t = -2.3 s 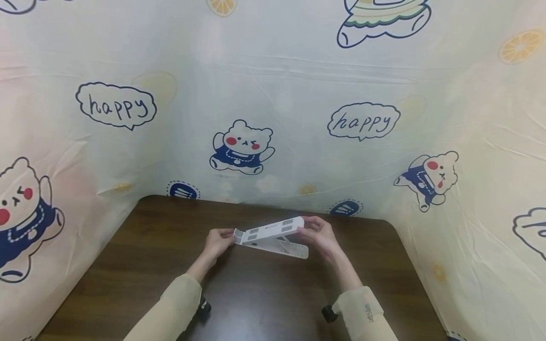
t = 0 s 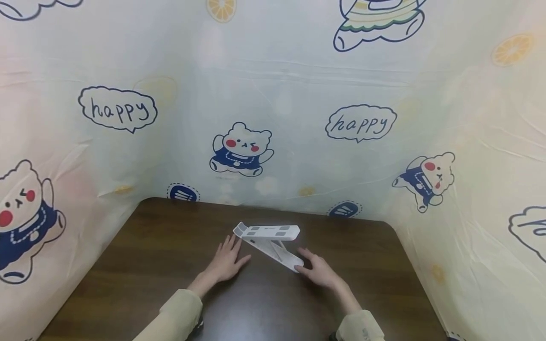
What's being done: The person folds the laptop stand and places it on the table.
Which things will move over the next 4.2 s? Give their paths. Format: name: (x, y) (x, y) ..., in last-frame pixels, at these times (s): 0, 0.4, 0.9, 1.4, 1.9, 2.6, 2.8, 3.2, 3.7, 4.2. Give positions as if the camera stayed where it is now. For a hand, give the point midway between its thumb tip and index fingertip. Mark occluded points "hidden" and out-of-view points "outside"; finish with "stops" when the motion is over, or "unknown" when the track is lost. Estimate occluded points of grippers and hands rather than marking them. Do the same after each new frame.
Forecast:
left hand: (237, 248) (238, 249) (239, 251) (242, 252) (242, 251) (244, 252) (246, 253) (247, 255) stops
right hand: (288, 259) (287, 263) (285, 266) (284, 270) (282, 275) (278, 279) (277, 280) (273, 280) (269, 281) (267, 279)

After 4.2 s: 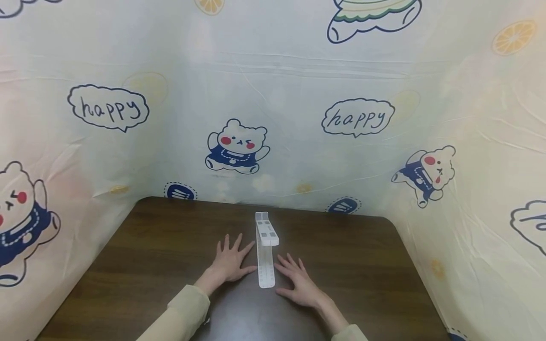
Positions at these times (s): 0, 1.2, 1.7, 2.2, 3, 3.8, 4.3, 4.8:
left hand: (246, 255) (249, 258) (250, 261) (250, 263) (251, 262) (249, 261) (254, 236) (261, 239)
right hand: (264, 278) (262, 276) (264, 274) (264, 274) (264, 272) (265, 271) (276, 239) (269, 238)

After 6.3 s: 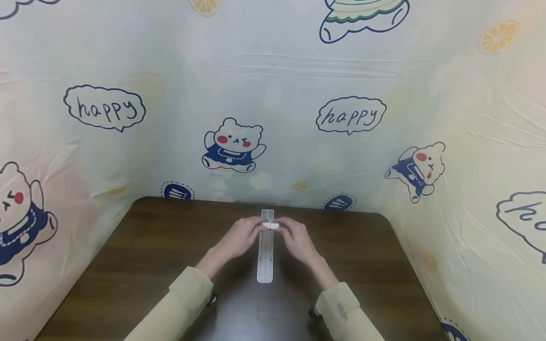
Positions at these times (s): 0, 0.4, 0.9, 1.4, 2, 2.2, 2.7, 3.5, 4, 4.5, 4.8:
left hand: (260, 225) (261, 219) (261, 213) (261, 206) (261, 201) (261, 200) (262, 197) (262, 194) (262, 194) (252, 209) (255, 221)
right hand: (267, 225) (268, 218) (268, 212) (268, 205) (269, 200) (269, 200) (268, 197) (269, 194) (269, 193) (273, 213) (270, 222)

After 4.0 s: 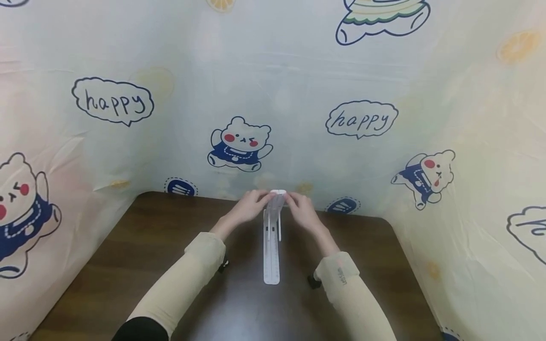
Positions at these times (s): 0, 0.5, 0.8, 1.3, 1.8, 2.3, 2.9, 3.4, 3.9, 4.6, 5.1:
left hand: (267, 195) (257, 209) (259, 222) (260, 227) (260, 227) (259, 227) (259, 225) (260, 221) (260, 218) (255, 200) (263, 192)
right hand: (275, 194) (278, 214) (275, 223) (271, 226) (271, 227) (270, 227) (270, 223) (274, 212) (276, 210) (282, 199) (275, 193)

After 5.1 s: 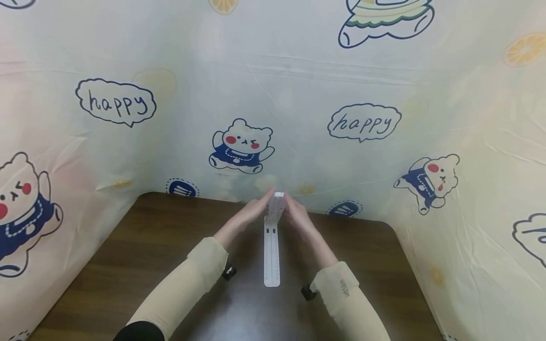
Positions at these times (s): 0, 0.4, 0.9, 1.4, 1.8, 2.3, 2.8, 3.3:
white folding laptop stand: (272, 237) (272, 237) (271, 240) (272, 245) stops
left hand: (264, 194) (265, 198) (264, 212) (266, 230) (260, 246) (256, 261) stops
right hand: (276, 195) (275, 198) (275, 212) (273, 228) (267, 247) (263, 262) (261, 268) (261, 263)

